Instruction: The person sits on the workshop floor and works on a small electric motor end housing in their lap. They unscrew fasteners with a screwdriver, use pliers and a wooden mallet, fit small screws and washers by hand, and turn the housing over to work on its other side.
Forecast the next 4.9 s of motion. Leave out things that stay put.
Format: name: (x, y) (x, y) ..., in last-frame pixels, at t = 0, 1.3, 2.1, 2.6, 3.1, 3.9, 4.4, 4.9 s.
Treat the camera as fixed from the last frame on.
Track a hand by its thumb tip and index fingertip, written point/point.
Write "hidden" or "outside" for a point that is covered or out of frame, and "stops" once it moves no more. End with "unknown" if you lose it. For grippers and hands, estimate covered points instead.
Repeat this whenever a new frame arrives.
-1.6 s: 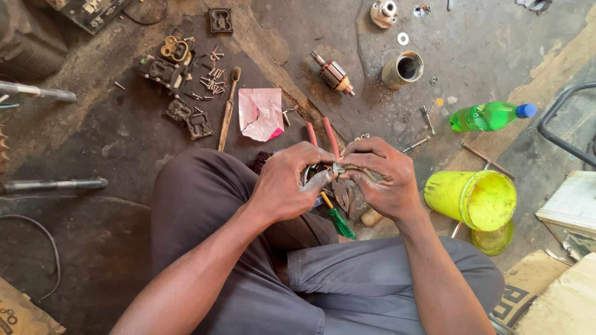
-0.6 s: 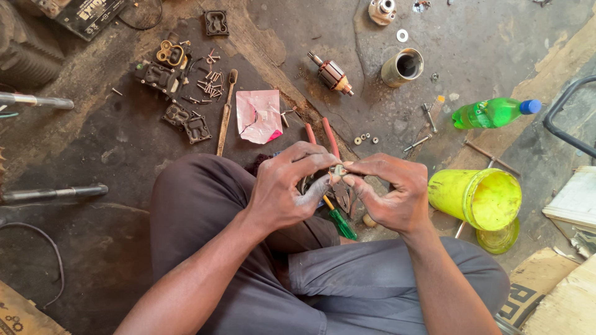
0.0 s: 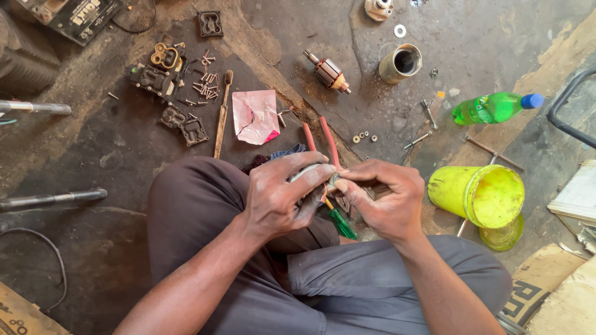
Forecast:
silver motor end housing: (305, 183) (301, 187) (303, 179) (288, 181) (295, 186) (298, 204) (302, 196) (308, 197)
terminal bolt with carbon brush lead: (332, 181) (331, 181) (330, 175) (311, 166) (317, 177) (319, 208) (325, 196) (332, 198)
left hand: (328, 186)/(331, 169) (318, 178)/(323, 166) (324, 174)/(324, 165) (297, 172)/(302, 166) (303, 187)/(306, 175) (308, 210)/(310, 205) (312, 202)/(315, 193) (317, 205)/(320, 197)
right hand: (343, 183)/(344, 173) (342, 182)/(345, 171) (332, 189)/(337, 169) (367, 157)/(370, 148) (362, 147)/(365, 143) (338, 204)/(334, 196) (344, 199)/(341, 186) (363, 201)/(352, 185)

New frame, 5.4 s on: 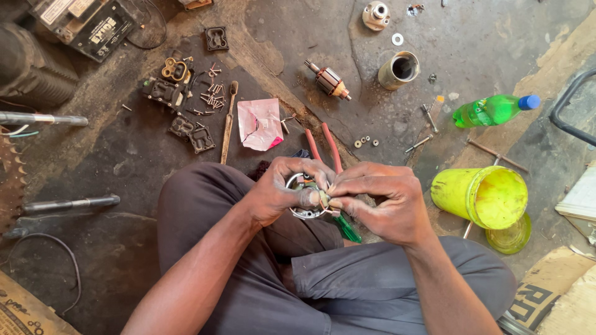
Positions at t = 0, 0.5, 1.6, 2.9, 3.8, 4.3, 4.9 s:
silver motor end housing: (306, 195) (307, 200) (327, 235) (325, 230) (331, 224) stops
terminal bolt with carbon brush lead: (326, 199) (326, 206) (356, 239) (357, 232) (353, 237) (339, 235) (332, 237)
left hand: (319, 203)/(322, 191) (322, 208)/(322, 195) (346, 241)/(348, 235) (343, 234)/(346, 230) (342, 216)/(356, 211) (343, 222)/(356, 212) (337, 211)/(350, 206)
right hand: (340, 204)/(336, 189) (345, 209)/(339, 197) (362, 247)/(365, 230) (362, 240)/(358, 225) (366, 238)/(366, 229) (343, 236)/(343, 229) (335, 241)/(333, 224)

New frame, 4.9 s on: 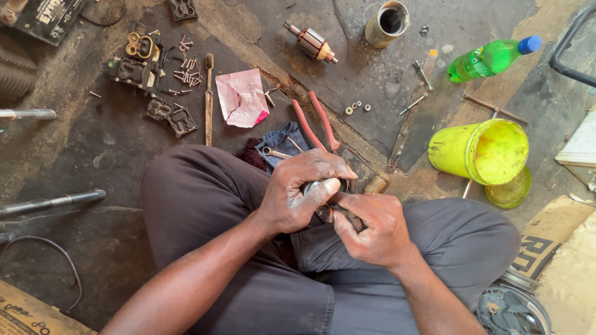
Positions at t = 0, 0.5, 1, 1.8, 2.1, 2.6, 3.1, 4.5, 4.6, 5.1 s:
silver motor end housing: (324, 197) (323, 193) (328, 199) (333, 185) (340, 183) (356, 199) (359, 205) (365, 205) (364, 204) (357, 196)
terminal bolt with carbon brush lead: (330, 209) (325, 211) (327, 217) (336, 210) (344, 210) (361, 225) (364, 228) (364, 229) (363, 227) (360, 221)
left hand: (332, 182)/(346, 175) (327, 174)/(342, 174) (331, 181)/(343, 182) (337, 175)/(351, 155) (337, 212)/(337, 155) (344, 220)/(351, 210) (347, 230)/(348, 181) (357, 230)/(352, 226) (353, 229)/(354, 229) (349, 218)/(349, 215)
right hand: (334, 213)/(330, 196) (320, 224)/(328, 198) (335, 219)/(331, 202) (344, 206)/(342, 193) (357, 203)/(352, 193) (364, 221)/(367, 206) (356, 233)/(372, 211) (365, 228)/(371, 215) (365, 227)/(370, 216) (369, 216)/(369, 208)

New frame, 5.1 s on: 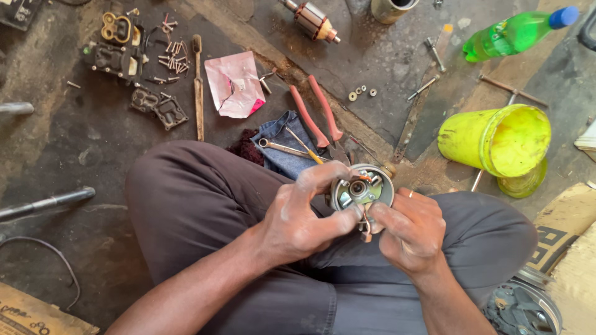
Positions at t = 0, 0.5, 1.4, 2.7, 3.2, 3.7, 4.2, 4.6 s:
silver motor end housing: (361, 192) (353, 177) (361, 193) (365, 187) (361, 181) (356, 184) (366, 182) (365, 177)
terminal bolt with carbon brush lead: (364, 218) (358, 196) (365, 204) (369, 205) (361, 191) (356, 193) (366, 198) (369, 198)
left hand: (352, 215)/(352, 213) (338, 194)/(348, 172) (358, 215)/(363, 183) (362, 209)/(364, 183) (348, 194)/(350, 173) (343, 200)/(341, 176) (350, 201)/(350, 178) (346, 200)/(351, 177)
right hand: (374, 211)/(374, 204) (370, 181)/(376, 166) (376, 182)/(379, 182) (381, 206)/(387, 177) (372, 200)/(377, 168) (373, 205)/(365, 170) (373, 196)/(376, 175) (377, 190)/(379, 174)

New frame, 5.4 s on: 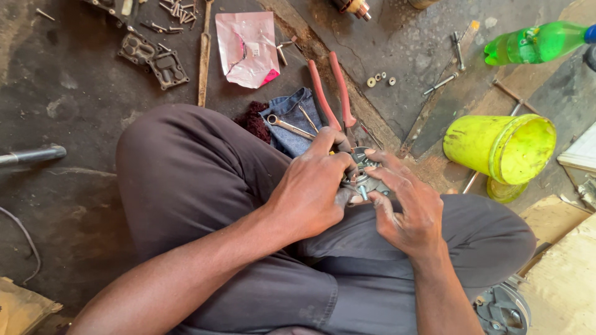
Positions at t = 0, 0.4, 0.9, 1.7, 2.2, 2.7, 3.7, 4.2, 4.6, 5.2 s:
silver motor end housing: (366, 176) (366, 179) (366, 191) (367, 193) (365, 185) (333, 114) (333, 113) (356, 133) (366, 145) (365, 151)
terminal bolt with carbon brush lead: (363, 193) (366, 194) (365, 197) (366, 199) (362, 196) (327, 136) (332, 132) (353, 141) (365, 149) (368, 161)
left hand: (349, 193)/(347, 176) (353, 197)/(353, 175) (354, 206)/(356, 179) (363, 211)/(357, 178) (349, 200)/(353, 173) (336, 144)/(314, 113) (344, 143)/(324, 117) (355, 156)/(338, 128) (360, 161)/(351, 141) (349, 167)/(356, 146)
right hand: (372, 189)/(374, 169) (373, 192)/(376, 169) (373, 202)/(375, 175) (373, 201)/(373, 175) (372, 199)/(370, 170) (353, 45)/(355, 22) (384, 19)/(382, 19) (392, 155)/(392, 145) (392, 146)/(396, 141) (377, 167)/(382, 155)

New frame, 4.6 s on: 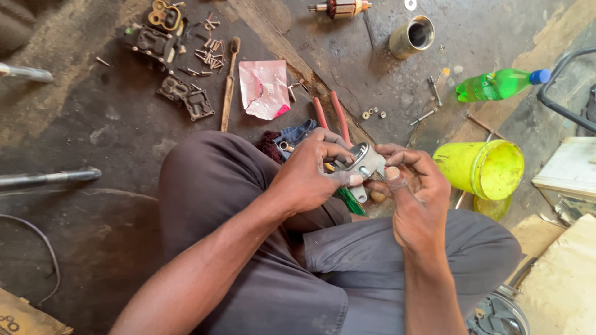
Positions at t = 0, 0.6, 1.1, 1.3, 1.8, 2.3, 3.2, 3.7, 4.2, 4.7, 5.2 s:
silver motor end housing: (364, 167) (364, 172) (369, 171) (371, 172) (378, 175) (375, 175) (382, 184) (377, 187) (362, 182) (339, 154) (339, 149)
terminal bolt with carbon brush lead: (364, 171) (367, 181) (374, 178) (378, 177) (381, 181) (380, 179) (379, 193) (381, 191) (362, 183) (329, 152) (328, 147)
small red insulating washer: hidden (370, 185) (375, 181) (379, 180) (381, 182) (380, 179) (379, 193) (380, 189) (361, 182) (330, 152) (328, 147)
left hand: (360, 182)/(350, 165) (350, 188)/(355, 169) (364, 185)/(362, 165) (372, 186)/(365, 167) (370, 187)/(369, 171) (374, 184)/(369, 170) (372, 194)/(367, 181) (369, 196)/(366, 182) (356, 193)/(350, 179) (330, 166)/(330, 149) (339, 162)/(333, 145)
right hand: (387, 167)/(391, 163) (376, 185)/(379, 175) (378, 187)/(383, 176) (382, 185)/(388, 172) (381, 186)/(388, 175) (386, 194)/(392, 163) (387, 189)/(393, 179) (387, 197)/(389, 180) (377, 193)/(376, 171) (422, 120)/(420, 120) (368, 170)/(376, 163)

